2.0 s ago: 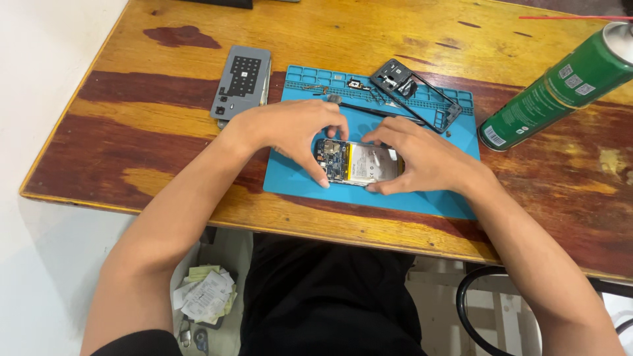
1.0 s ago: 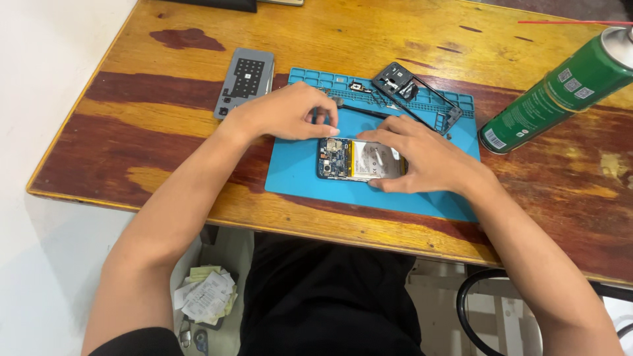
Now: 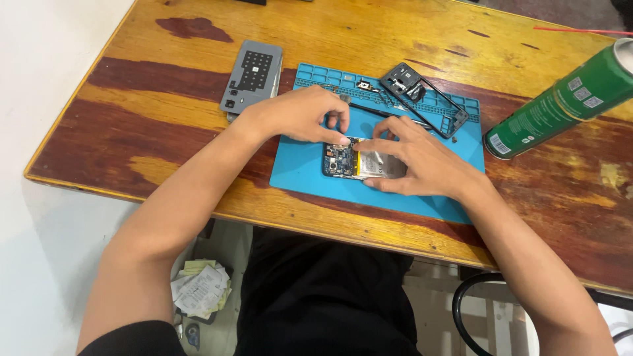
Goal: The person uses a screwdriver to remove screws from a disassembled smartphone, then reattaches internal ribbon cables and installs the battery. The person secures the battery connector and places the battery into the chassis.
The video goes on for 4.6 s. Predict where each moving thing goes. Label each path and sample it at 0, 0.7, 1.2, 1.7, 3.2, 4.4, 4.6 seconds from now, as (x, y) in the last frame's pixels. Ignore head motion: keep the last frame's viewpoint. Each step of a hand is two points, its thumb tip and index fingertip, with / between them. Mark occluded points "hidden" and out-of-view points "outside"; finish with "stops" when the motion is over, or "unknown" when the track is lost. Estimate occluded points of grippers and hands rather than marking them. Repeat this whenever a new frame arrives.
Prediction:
right hand: (370, 187)/(359, 150) (362, 183)/(357, 150) (363, 189)/(359, 155) (361, 183)/(358, 155) (360, 181)/(355, 164) stops

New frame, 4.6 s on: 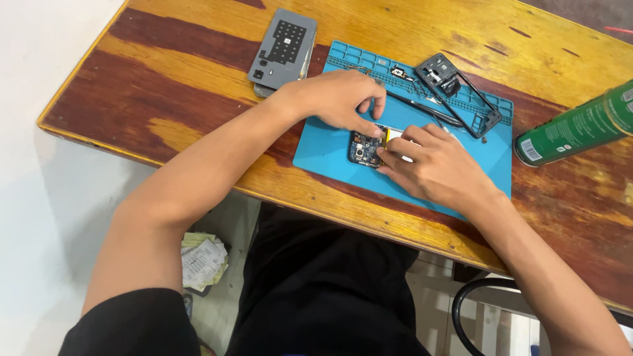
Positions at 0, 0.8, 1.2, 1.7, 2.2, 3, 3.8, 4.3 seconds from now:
left hand: (375, 139)/(371, 114) (376, 139)/(372, 115) (376, 137)/(372, 113) (375, 142)/(371, 119) (377, 160)/(374, 123) (372, 156)/(376, 124) (377, 160)/(381, 135) (376, 162)/(372, 132)
right hand: (382, 172)/(381, 153) (385, 173)/(381, 155) (384, 171)/(382, 155) (390, 177)/(388, 157) (407, 162)/(407, 137) (388, 166)/(390, 139) stops

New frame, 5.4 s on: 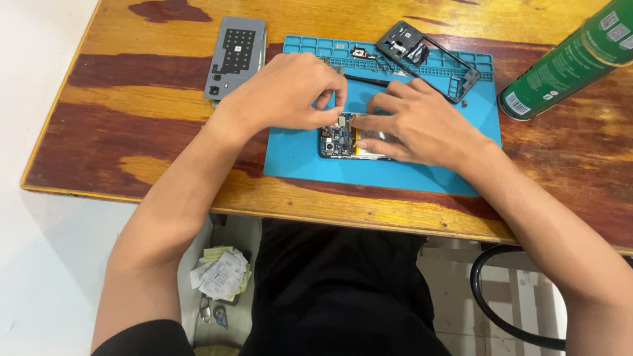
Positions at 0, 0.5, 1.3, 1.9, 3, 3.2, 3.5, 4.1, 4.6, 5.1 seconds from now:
left hand: (331, 112)/(331, 108) (328, 95)/(326, 93) (314, 61)/(302, 55) (328, 106)/(330, 96) (344, 121)/(336, 93) (345, 119)/(336, 94) (349, 129)/(339, 98) (322, 162)/(348, 106) (325, 174)/(350, 110) (329, 171)/(347, 111)
right hand: (366, 148)/(357, 124) (365, 147)/(353, 124) (364, 149)/(354, 123) (357, 169)/(355, 125) (358, 173)/(360, 127) (358, 173)/(361, 126) (372, 171)/(372, 120) (373, 167)/(359, 130) (366, 166)/(350, 129) (366, 166)/(359, 122)

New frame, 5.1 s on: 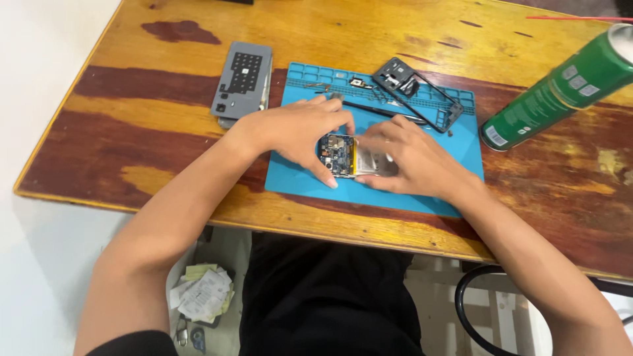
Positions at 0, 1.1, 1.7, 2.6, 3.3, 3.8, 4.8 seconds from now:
opened smartphone chassis with battery: (365, 158) (382, 167) (372, 160) (367, 164) (374, 163) (356, 163) (352, 169)
left hand: (328, 188)/(346, 134) (363, 145)/(360, 152) (346, 144)/(338, 144) (346, 151)/(339, 139) (360, 192)/(381, 157) (343, 189)/(368, 150) (347, 140)/(346, 124)
right hand: (362, 185)/(357, 145) (369, 155)/(379, 145) (389, 137)/(393, 139) (415, 170)/(426, 161) (419, 149)/(431, 149) (439, 93)/(436, 84) (414, 126)/(446, 93)

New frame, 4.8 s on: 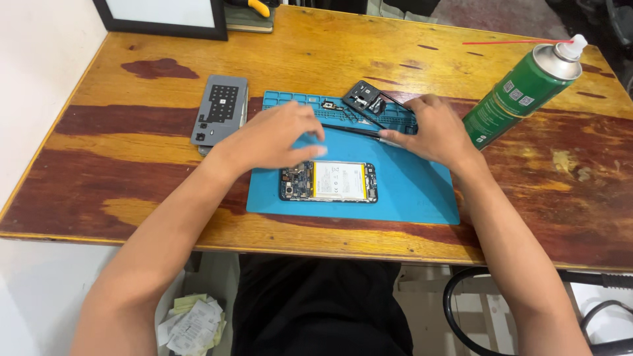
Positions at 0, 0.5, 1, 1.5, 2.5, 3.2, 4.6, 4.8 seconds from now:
small black and silver speaker module: (330, 106) (330, 106) (330, 106) (344, 132) (374, 191) stops
left hand: (319, 154)/(318, 140) (302, 127)/(298, 122) (306, 126)/(300, 122) (302, 109)/(291, 107) (354, 215)/(356, 195) (354, 214)/(357, 196) (357, 210)/(372, 204) (355, 210)/(371, 206)
right hand: (382, 137)/(408, 105) (395, 150)/(403, 139) (353, 112)/(350, 102) (334, 113)/(327, 98) (382, 190)/(376, 172) (374, 180)/(366, 163) (371, 189)/(367, 181) (370, 175)/(363, 172)

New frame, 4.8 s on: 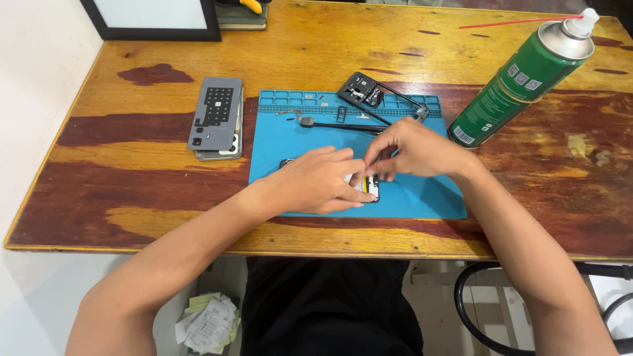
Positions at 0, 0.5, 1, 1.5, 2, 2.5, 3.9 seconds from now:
small black and silver speaker module: (373, 188) (373, 188) (374, 189) (375, 188) (375, 188) (375, 188) (369, 171)
left hand: (357, 209)/(373, 204) (358, 212)/(373, 201) (359, 210)/(371, 196) (358, 208)/(375, 199) (358, 208)/(375, 199) (358, 208)/(376, 200) (356, 193)/(369, 182)
right hand: (371, 173)/(364, 170) (373, 157)/(369, 156) (373, 156)/(369, 154) (373, 156)/(368, 153) (370, 158)/(367, 154) (372, 157)/(369, 155) (380, 160)/(379, 159)

